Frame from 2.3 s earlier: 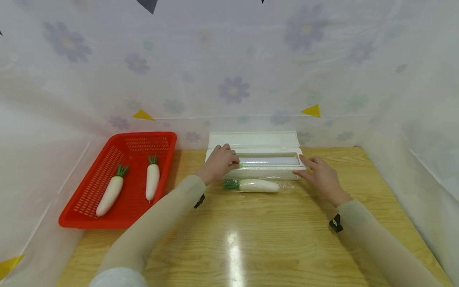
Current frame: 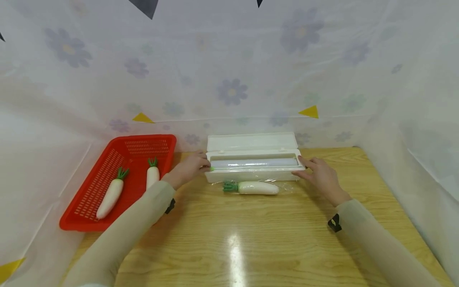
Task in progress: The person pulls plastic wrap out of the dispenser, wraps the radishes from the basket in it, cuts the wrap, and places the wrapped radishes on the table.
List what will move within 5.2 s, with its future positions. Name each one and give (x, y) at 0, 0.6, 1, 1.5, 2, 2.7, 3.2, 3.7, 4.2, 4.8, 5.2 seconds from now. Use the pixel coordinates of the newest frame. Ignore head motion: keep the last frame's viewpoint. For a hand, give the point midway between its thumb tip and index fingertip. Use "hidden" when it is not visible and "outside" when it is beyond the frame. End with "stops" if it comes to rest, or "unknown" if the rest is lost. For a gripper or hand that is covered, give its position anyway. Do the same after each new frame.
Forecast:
white radish with green leaves: (253, 188) (253, 188) (253, 188) (253, 188) (254, 187) (253, 188) (253, 190) (255, 192) (254, 204) (254, 211) (253, 208)
sheet of clear plastic wrap: (255, 184) (255, 184) (255, 184) (255, 178) (257, 184) (256, 185) (256, 186) (258, 190) (257, 198) (257, 207) (256, 206)
left hand: (212, 170) (210, 170) (209, 170) (228, 180) (249, 190) (247, 187) (246, 191) (251, 195) (250, 204) (251, 213) (250, 208)
right hand: (299, 166) (299, 165) (300, 163) (287, 176) (271, 192) (269, 192) (268, 190) (272, 189) (271, 200) (271, 212) (270, 209)

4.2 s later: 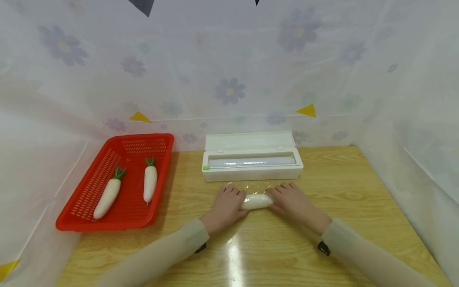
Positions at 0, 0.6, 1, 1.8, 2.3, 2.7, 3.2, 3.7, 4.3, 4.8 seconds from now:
white radish with green leaves: (252, 203) (252, 210) (251, 207) (252, 200) (251, 209) (251, 211) (251, 206) (251, 207) (253, 214) (253, 207)
sheet of clear plastic wrap: (255, 197) (255, 206) (254, 205) (255, 200) (254, 209) (254, 211) (254, 206) (254, 207) (256, 214) (256, 207)
left hand: (248, 203) (250, 211) (249, 207) (248, 203) (249, 210) (248, 213) (245, 208) (247, 206) (247, 216) (247, 206)
right hand: (269, 198) (269, 211) (268, 208) (267, 200) (267, 209) (269, 210) (268, 205) (269, 208) (272, 213) (272, 204)

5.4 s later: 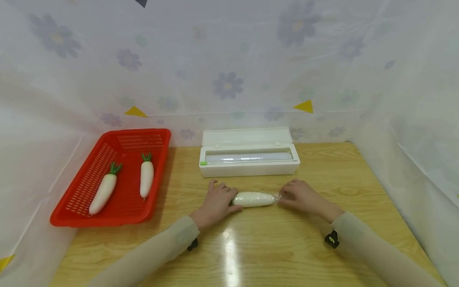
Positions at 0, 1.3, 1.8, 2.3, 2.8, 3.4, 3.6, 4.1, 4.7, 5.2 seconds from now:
left hand: (243, 201) (241, 206) (243, 205) (243, 203) (243, 202) (222, 196) (218, 197) (219, 200) (220, 196) (221, 196)
right hand: (281, 200) (275, 193) (268, 195) stops

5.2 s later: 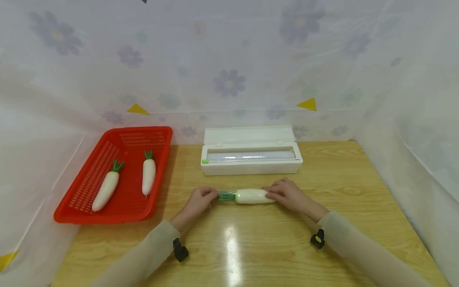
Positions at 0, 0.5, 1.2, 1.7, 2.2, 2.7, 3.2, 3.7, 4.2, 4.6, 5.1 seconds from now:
white radish with green leaves: (248, 196) (249, 199) (251, 201) (249, 200) (251, 202) (252, 199) (252, 206) (250, 208) (249, 209) (263, 207) (291, 190)
sheet of clear plastic wrap: (248, 196) (249, 199) (251, 201) (249, 200) (251, 202) (252, 199) (252, 206) (250, 208) (249, 209) (263, 207) (291, 190)
left hand: (222, 195) (223, 197) (248, 200) (248, 200) (250, 203) (251, 199) (250, 207) (250, 210) (235, 196) (227, 194) (224, 194)
right hand: (267, 193) (268, 195) (269, 196) (266, 197) (268, 202) (269, 199) (268, 205) (264, 208) (266, 210) (281, 209) (311, 197)

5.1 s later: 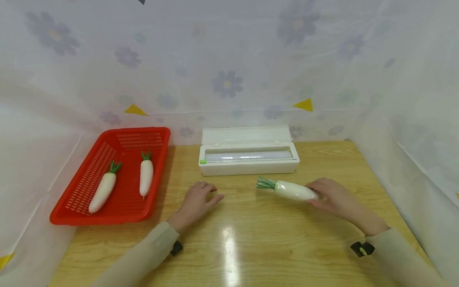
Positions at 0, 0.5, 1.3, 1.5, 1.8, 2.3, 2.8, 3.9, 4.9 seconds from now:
white radish with green leaves: (289, 190) (331, 162) (353, 162) stops
sheet of clear plastic wrap: (289, 190) (331, 162) (353, 162) stops
left hand: (222, 194) (221, 194) (219, 195) (219, 195) (219, 195) (219, 194) (218, 191) (213, 160) (212, 155)
right hand: (309, 196) (344, 174) (364, 173) (364, 172) (361, 171) (360, 172) (360, 162) (291, 158) (288, 155)

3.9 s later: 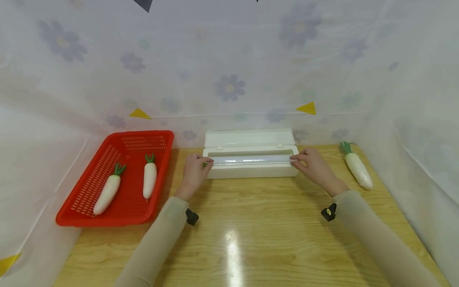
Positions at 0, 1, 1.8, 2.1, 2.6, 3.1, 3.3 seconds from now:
sheet of clear plastic wrap: (252, 162) (250, 159) (251, 157) (251, 154) (251, 149) (253, 144) (252, 142)
left hand: (215, 163) (215, 158) (214, 153) (213, 148) (210, 139) (208, 130) (208, 128)
right hand: (294, 161) (291, 158) (293, 153) (295, 147) (299, 138) (303, 129) (304, 125)

